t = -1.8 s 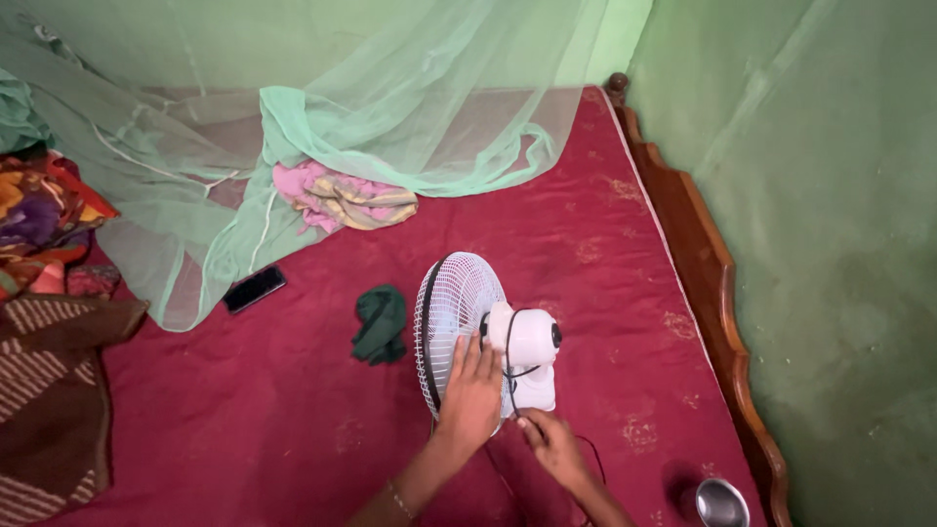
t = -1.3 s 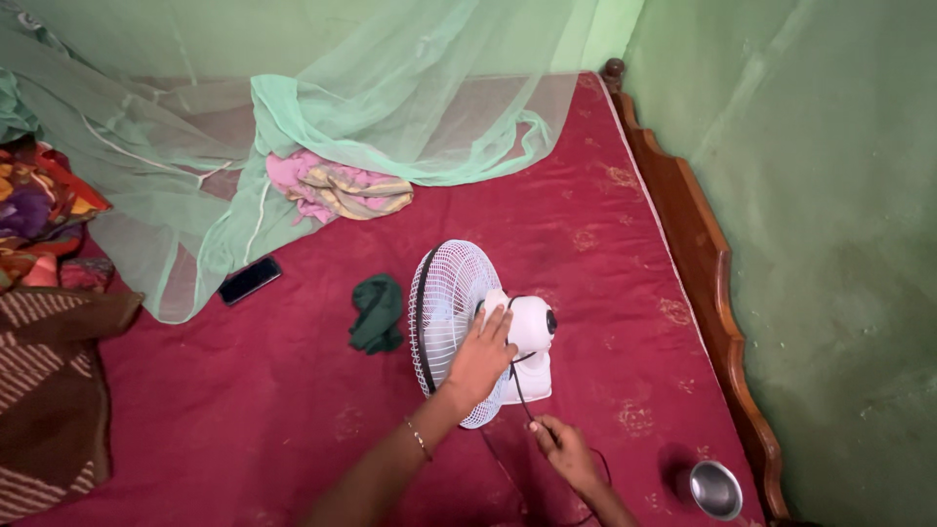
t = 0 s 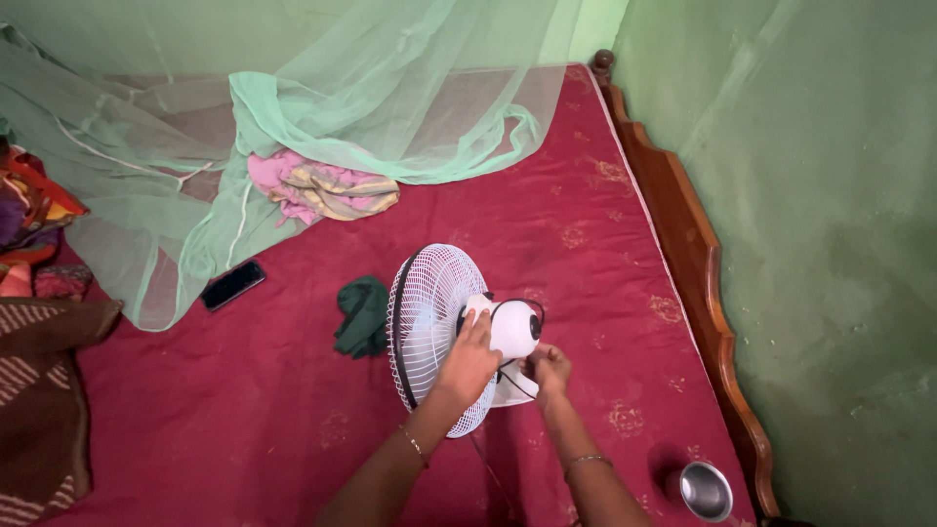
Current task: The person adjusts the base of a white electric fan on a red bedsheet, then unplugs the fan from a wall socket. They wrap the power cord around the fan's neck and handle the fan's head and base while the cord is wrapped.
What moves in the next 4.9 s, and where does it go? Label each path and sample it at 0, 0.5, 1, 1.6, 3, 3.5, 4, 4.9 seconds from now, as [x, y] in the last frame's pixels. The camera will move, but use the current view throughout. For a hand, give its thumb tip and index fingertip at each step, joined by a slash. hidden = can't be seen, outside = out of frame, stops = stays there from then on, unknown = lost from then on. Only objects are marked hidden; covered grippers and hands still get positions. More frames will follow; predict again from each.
black power cord with red tape: [533, 348] [536, 326] [513, 299] [507, 365] [509, 324] [491, 318] [497, 330] [504, 342]
left hand: [487, 363]/[483, 358] [487, 362]/[484, 357] [503, 365]/[496, 353] [501, 384]/[496, 372] [486, 399]/[498, 372] [487, 398]/[494, 371] [485, 382]/[487, 356] [486, 365]/[506, 327]
right hand: [531, 350]/[532, 345] [542, 318]/[537, 310] [525, 289]/[518, 296] [534, 372]/[524, 367] [548, 285]/[556, 295] [497, 298]/[500, 296] [507, 366]/[508, 347] [539, 421]/[533, 410]

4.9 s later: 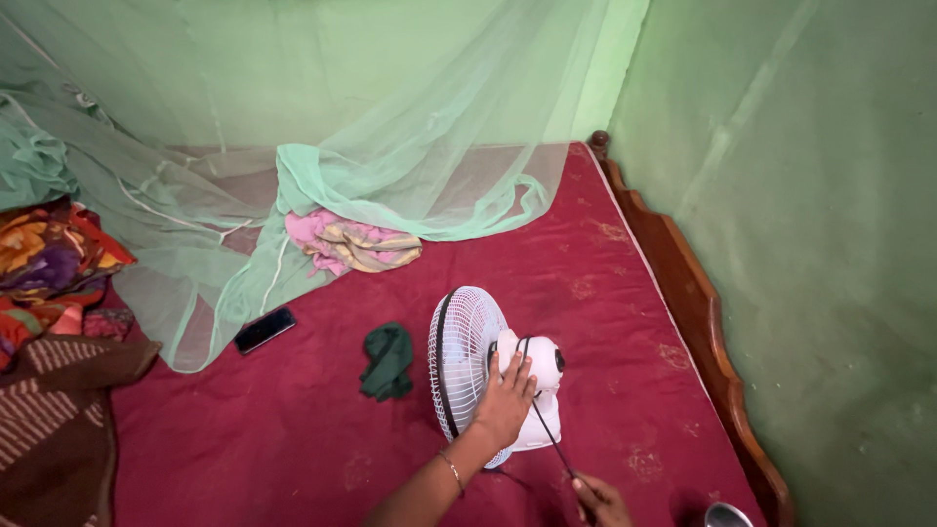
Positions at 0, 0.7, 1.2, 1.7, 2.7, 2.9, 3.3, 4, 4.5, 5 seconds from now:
black power cord with red tape: [530, 392] [530, 373] [528, 364] [534, 358] [541, 397] [537, 398] [537, 392] [534, 365] stops
left hand: [516, 412]/[533, 375] [519, 420]/[524, 380] [525, 430]/[526, 387] [523, 433]/[517, 400] [532, 432]/[536, 375] [522, 421]/[536, 377] [522, 414]/[532, 372] [527, 434]/[524, 380] [528, 431]/[528, 378] [548, 462]/[536, 405]
right hand: [568, 470]/[561, 460] [589, 404]/[608, 412] [541, 338]/[543, 332] [526, 364]/[526, 359] [551, 471]/[544, 466] [551, 496]/[544, 500] [579, 472]/[576, 467] [557, 348]/[555, 353] [545, 338]/[545, 340] [565, 334]/[559, 337]

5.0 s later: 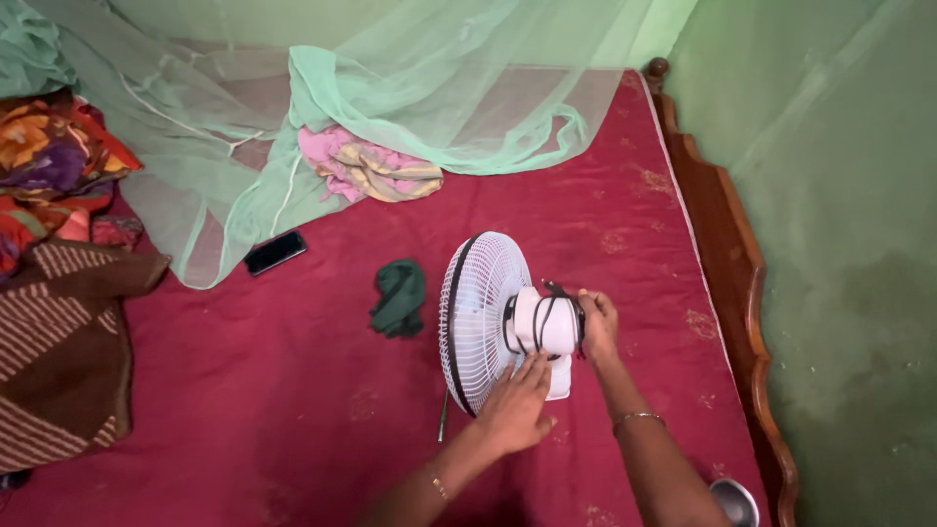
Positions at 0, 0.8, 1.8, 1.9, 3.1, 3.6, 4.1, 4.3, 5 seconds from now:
white electric table fan: [505, 322] [499, 332] [498, 329] [495, 331] [475, 326] [464, 327] [462, 325] [458, 323] [455, 326]
black power cord with red tape: [545, 316] [542, 360] [547, 389] [545, 380] [536, 353] stops
left hand: [549, 423]/[544, 363] [500, 413]/[505, 382] [549, 358]/[561, 306] [540, 356]/[550, 296] [509, 357]/[517, 295] [491, 354]/[499, 291] [489, 353]/[492, 289] [486, 351]/[490, 290] [480, 353]/[487, 288]
right hand: [582, 289]/[575, 291] [559, 310]/[569, 295] [533, 391]/[528, 394] [533, 410]/[527, 419] [547, 326]/[550, 320] [526, 320]/[534, 319] [522, 321]/[528, 313] [529, 326]/[525, 315] [530, 328]/[541, 309]

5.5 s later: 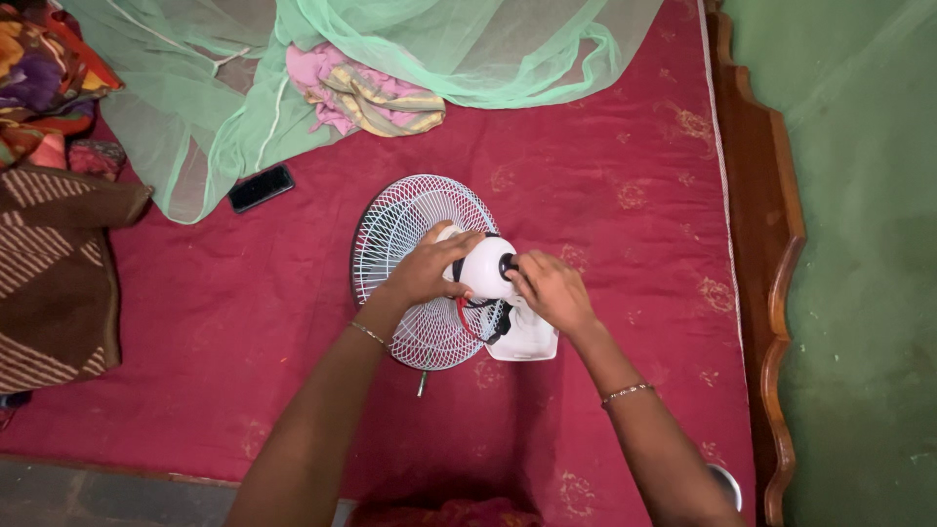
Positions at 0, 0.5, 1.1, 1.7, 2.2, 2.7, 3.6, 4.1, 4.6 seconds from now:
white electric table fan: [445, 272] [444, 273] [444, 275] [452, 280] [471, 281] [472, 282] [466, 286] [475, 288] [475, 291]
black power cord with red tape: [466, 297] [466, 297] [466, 297] [466, 297] [499, 326] [511, 320] [516, 286] [512, 290] [522, 289]
left hand: [469, 302]/[481, 234] [468, 304]/[480, 237] [469, 305]/[479, 236] [492, 313]/[500, 249] [515, 314]/[527, 252] [515, 318]/[523, 251] [477, 307]/[467, 254] [422, 326]/[420, 293] [434, 350]/[440, 324]
right hand: [507, 275]/[518, 266] [511, 272]/[522, 275] [535, 285]/[547, 262] [524, 313]/[532, 269] [497, 358]/[501, 338] [531, 361]/[533, 367] [566, 283]/[560, 281] [542, 320]/[557, 312] [554, 328]/[567, 311]

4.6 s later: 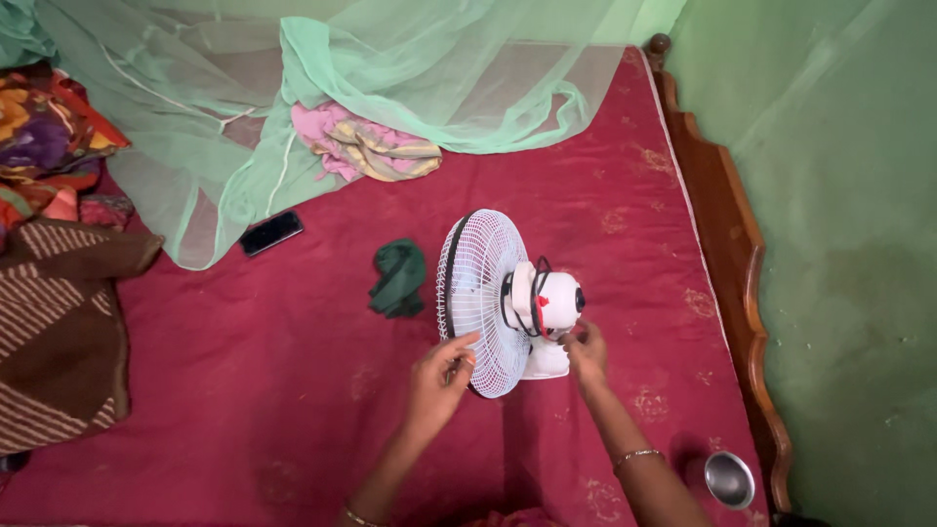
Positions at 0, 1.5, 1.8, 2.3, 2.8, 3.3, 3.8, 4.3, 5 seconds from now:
white electric table fan: [505, 302] [500, 297] [519, 294] [533, 296] [512, 298] [518, 293] [513, 295] [502, 323] [518, 321]
left hand: [471, 359]/[475, 334] [475, 304]/[447, 267] [503, 308]/[462, 259] [514, 303]/[486, 259] [473, 319]/[448, 274] [428, 329]/[419, 287] [348, 383]/[331, 394] [184, 428]/[165, 459] outside
right hand: [566, 339]/[576, 323] [504, 295]/[521, 258] [529, 292]/[546, 257] [548, 299]/[563, 260] [518, 301]/[532, 264] [490, 294]/[518, 260] [434, 369]/[443, 360] [343, 450]/[366, 469] outside

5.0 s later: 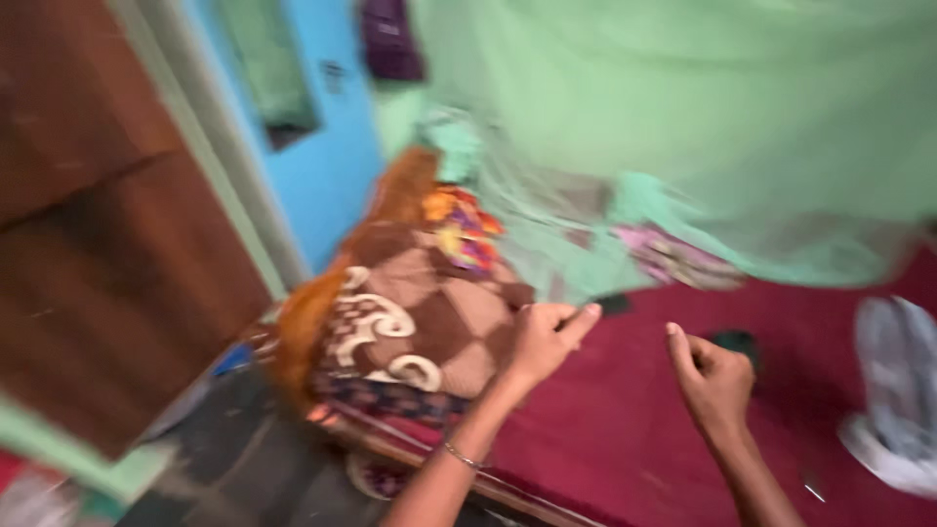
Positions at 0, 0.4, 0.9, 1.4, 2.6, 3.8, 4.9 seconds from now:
white electric table fan: [900, 388] [900, 388] [900, 388] [900, 388] [900, 388] [916, 377] outside
left hand: [594, 307]/[576, 338] [366, 288]/[356, 319] [315, 297]/[316, 329] [555, 389]/[544, 405] [844, 386]/[837, 389] [893, 357]/[852, 327] outside/[929, 319]
right hand: [672, 328]/[688, 363] [451, 307]/[467, 324] [415, 314]/[431, 333] [636, 399]/[644, 444] outside outside outside

